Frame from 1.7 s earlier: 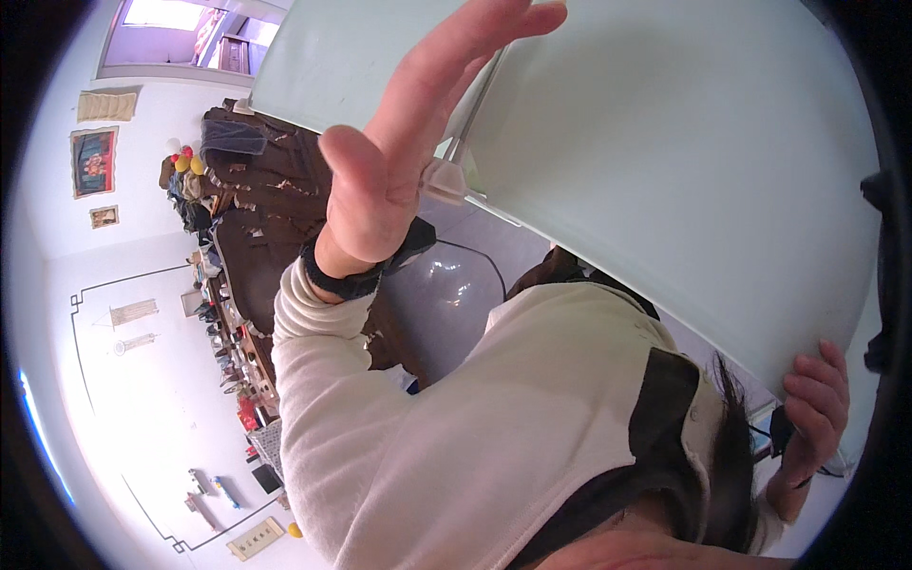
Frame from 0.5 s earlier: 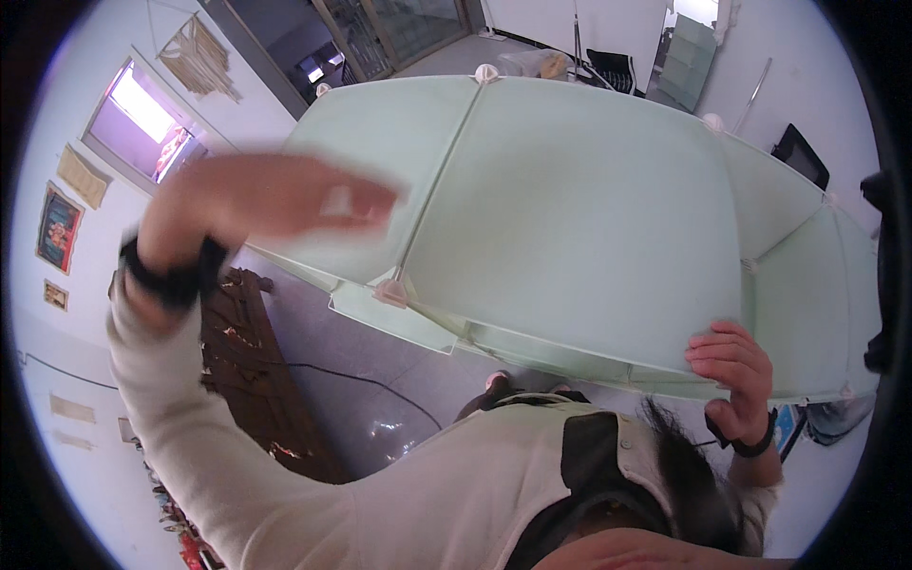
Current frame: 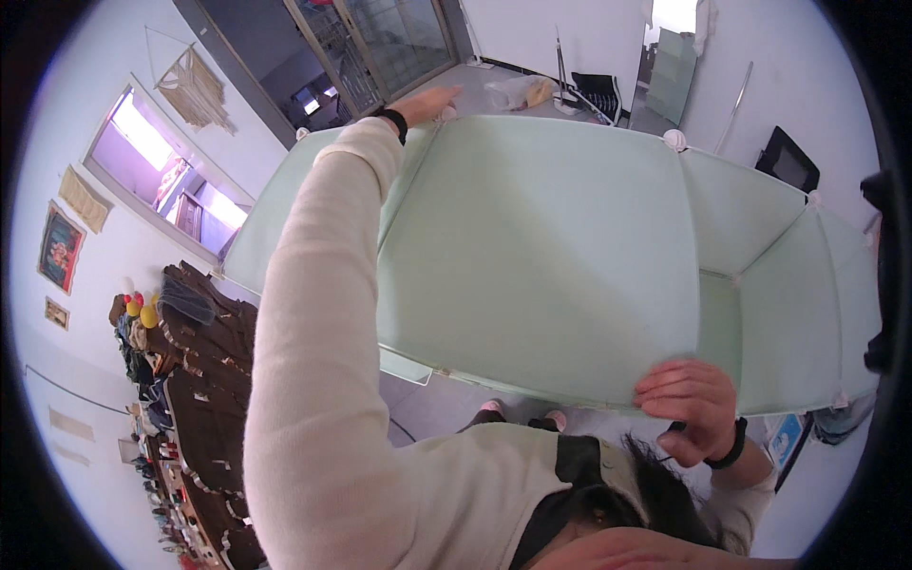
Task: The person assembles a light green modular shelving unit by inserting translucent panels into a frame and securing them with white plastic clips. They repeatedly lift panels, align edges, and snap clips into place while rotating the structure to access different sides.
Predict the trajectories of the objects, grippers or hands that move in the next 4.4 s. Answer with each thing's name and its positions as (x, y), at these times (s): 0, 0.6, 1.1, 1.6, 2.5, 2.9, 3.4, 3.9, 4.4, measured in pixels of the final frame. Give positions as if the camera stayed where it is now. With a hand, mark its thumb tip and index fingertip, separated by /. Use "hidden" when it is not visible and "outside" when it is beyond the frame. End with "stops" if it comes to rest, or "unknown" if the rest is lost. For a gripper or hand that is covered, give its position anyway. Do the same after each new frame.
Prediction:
light green modular shelving unit: (556, 264) (576, 262) (565, 275) (472, 287) (416, 285) (429, 281) (429, 317) (432, 279) (518, 305)
left hand: (461, 88)/(457, 113) (489, 96)/(482, 119) (495, 109)/(491, 122) (357, 61)/(369, 61) (193, 270)/(227, 240) (208, 281)/(236, 253) (202, 274)/(229, 247) (204, 270)/(230, 246) (213, 275)/(228, 261)
right hand: (651, 433)/(651, 406) (656, 434)/(665, 401) (665, 430)/(673, 407) (750, 412)/(730, 383) (755, 448)/(738, 358) (720, 445)/(721, 362) (710, 445)/(746, 351) (724, 437)/(727, 358) (738, 440)/(696, 384)

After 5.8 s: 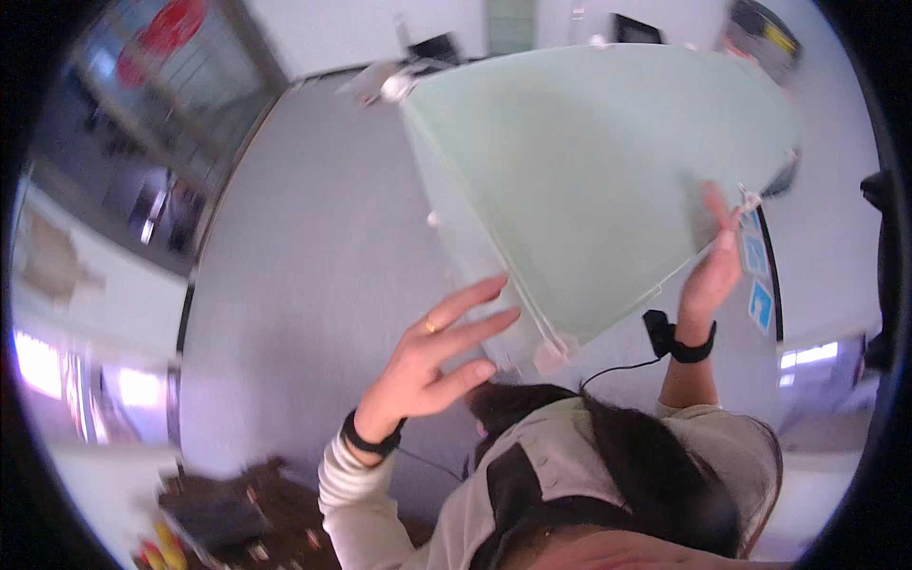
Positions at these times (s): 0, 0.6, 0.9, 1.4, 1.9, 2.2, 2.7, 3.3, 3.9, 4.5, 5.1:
light green modular shelving unit: (584, 178) (584, 178) (584, 178) (588, 162) (626, 180) (626, 190) (602, 210) (613, 229) (594, 207) stops
left hand: (504, 374)/(518, 313) (317, 153)/(339, 153) (412, 39)/(425, 51) (648, 34)/(654, 46) (719, 71)/(717, 81) (715, 77)/(715, 82) (714, 74)/(714, 76) (715, 69)/(720, 74) (465, 141)/(467, 141) (424, 297)/(425, 304) (472, 425)/(472, 419)
right hand: (727, 234)/(712, 196) (749, 454)/(758, 407) (405, 308)/(437, 302) (388, 91)/(414, 96) (395, 63)/(419, 93) (405, 71)/(410, 97) (396, 117)/(419, 103) (418, 87)/(431, 97) (355, 318)/(361, 316) (489, 398)/(496, 395) (647, 445)/(647, 442)

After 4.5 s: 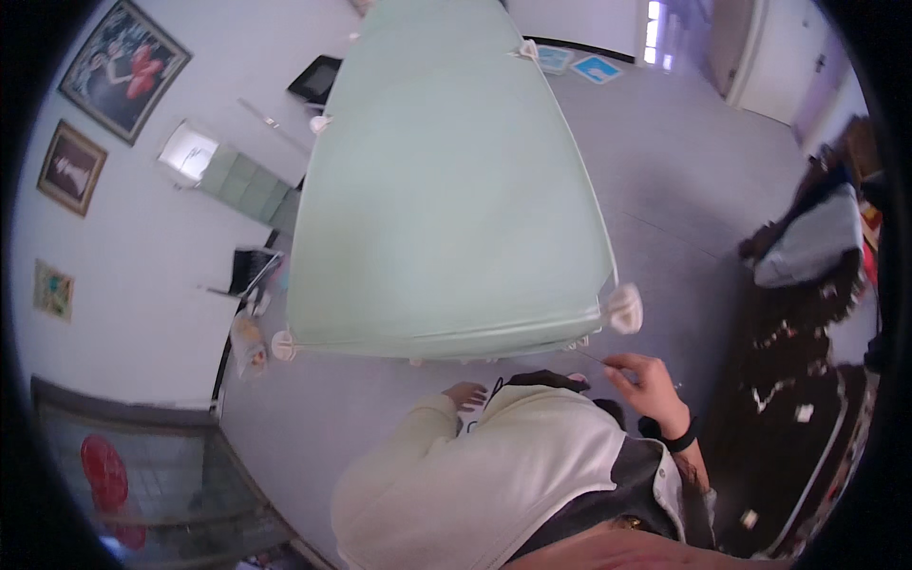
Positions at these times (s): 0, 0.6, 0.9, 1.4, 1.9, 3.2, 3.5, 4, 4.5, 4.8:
translucent green square panel: hidden hidden hidden hidden hidden (529, 68) (519, 38) outside (426, 5) (423, 15)
left hand: (480, 393)/(486, 394) (621, 389)/(614, 387) (638, 336)/(631, 330) (570, 161)/(571, 172) (560, 126)/(564, 134) (585, 93)/(575, 105) (602, 56)/(590, 67) outside (327, 58)/(313, 75) (323, 70)/(315, 85)
right hand: (613, 372)/(612, 364) (700, 226)/(697, 225) (667, 167)/(662, 167) (619, 90)/(618, 92) (521, 63)/(522, 70) (548, 21)/(543, 28) outside/(546, 3) outside outside outside

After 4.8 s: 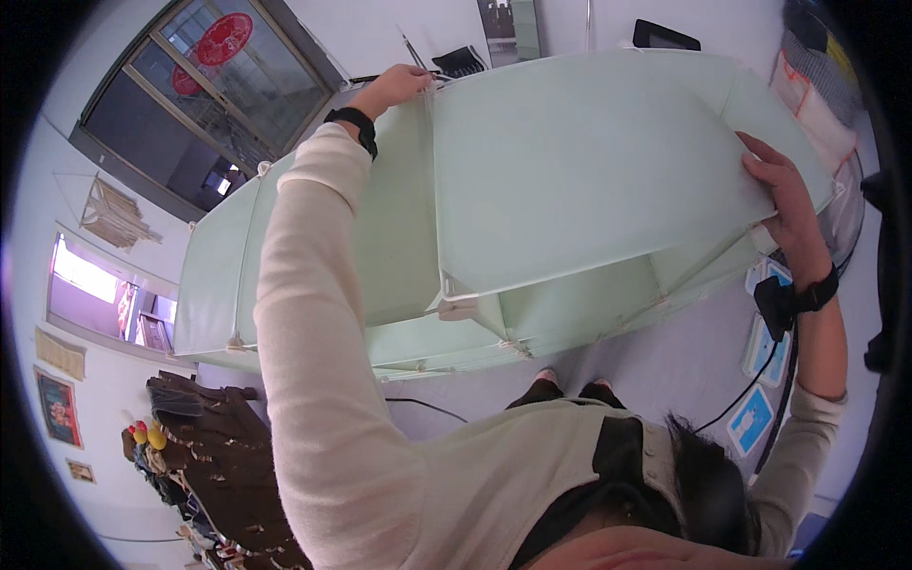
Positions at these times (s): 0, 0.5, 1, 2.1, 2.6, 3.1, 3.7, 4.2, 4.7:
translucent green square panel: (591, 168) (585, 173) (585, 165) (581, 183) (569, 189) (565, 195) (596, 165) (596, 165) (604, 160)
left hand: (432, 79)/(429, 81) (431, 78)/(429, 79) (431, 78)/(429, 80) (418, 81)/(416, 87) (418, 82)/(413, 86) (414, 85)/(411, 86) (402, 77)/(390, 72) (708, 263)/(730, 204) (694, 231)/(698, 194)
right hand: (749, 154)/(729, 137) (748, 158)/(732, 142) (751, 157)/(733, 140) (739, 150)/(726, 139) (726, 165)/(718, 153) (723, 168)/(713, 151) (736, 174)/(714, 161) (654, 30)/(639, 32) (598, 40)/(591, 49)

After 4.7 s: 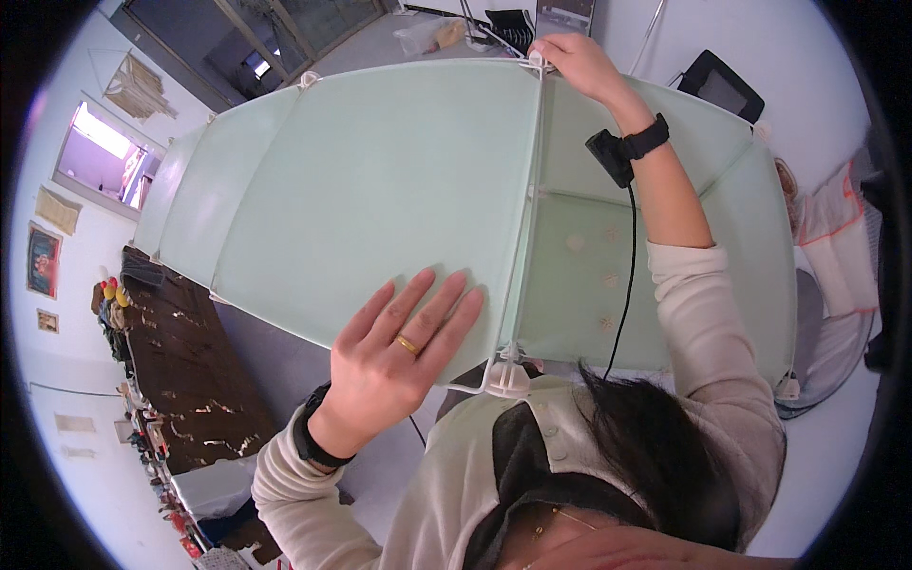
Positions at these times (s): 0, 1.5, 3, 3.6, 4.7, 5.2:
light green modular shelving unit: (477, 221) (477, 221) (477, 221) (477, 221) (477, 221) (423, 251)
translucent green square panel: (392, 207) (399, 242) (321, 251) (308, 241) (326, 242) (356, 278)
left hand: (432, 333)/(467, 294) (473, 321)/(500, 298) (276, 311)/(240, 303) (257, 276)/(233, 271) (244, 294)/(232, 269) (147, 284)/(185, 228)
right hand: (538, 44)/(537, 52) (657, 218)/(642, 164) (478, 446)/(474, 429) (272, 280)/(273, 288) (276, 324)/(281, 322) (554, 492)/(572, 304)

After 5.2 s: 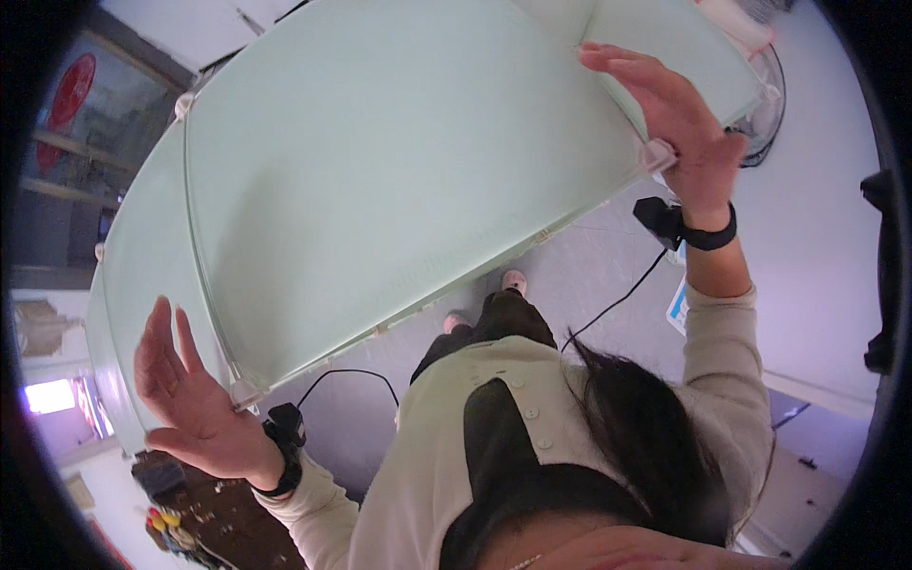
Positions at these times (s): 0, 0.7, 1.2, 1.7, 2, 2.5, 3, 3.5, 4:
light green modular shelving unit: (399, 192) (295, 296) (286, 269) (308, 199) (340, 160) (344, 148) (391, 122) (370, 177) (370, 177)
translucent green square panel: (406, 178) (365, 227) (371, 183) (356, 160) (356, 150) (357, 145) (377, 132) (364, 132) (364, 132)
left hand: (144, 440)/(141, 326) (147, 444)/(195, 303) (183, 406)/(232, 301) (141, 117)/(157, 128) (192, 86)/(191, 119) (198, 92)/(191, 112) (196, 95)/(190, 117) (129, 154)/(142, 149) (270, 340)/(232, 314)
right hand: (757, 151)/(614, 63) (677, 177)/(667, 186) (667, 226)/(608, 199) (644, 226)/(589, 178) (636, 216)/(590, 185) (604, 171)/(590, 137) (592, 180)/(580, 142) (639, 66)/(601, 64) (645, 66)/(606, 65)

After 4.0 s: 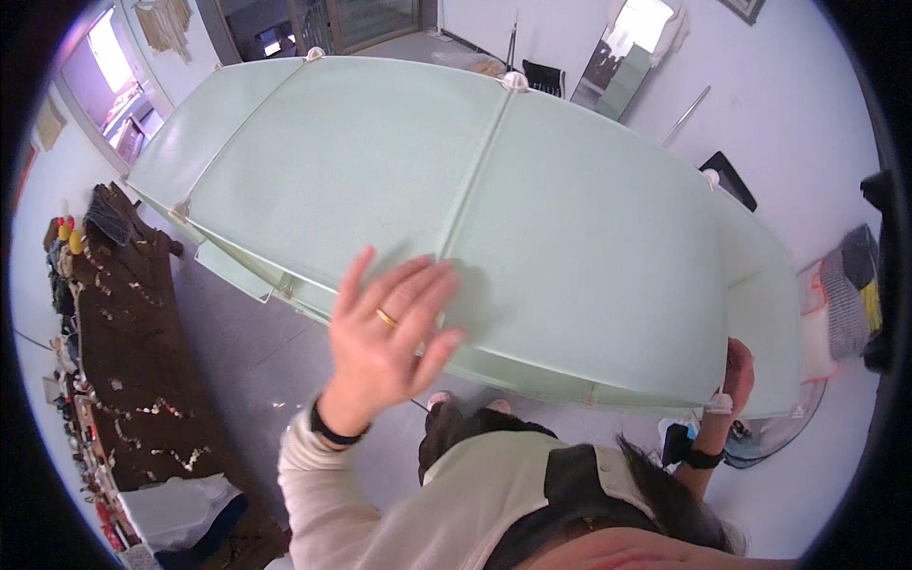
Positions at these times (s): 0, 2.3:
left hand: (462, 324)/(453, 274) (593, 438)/(593, 405)
right hand: (750, 358)/(730, 338) (737, 446)/(732, 441)

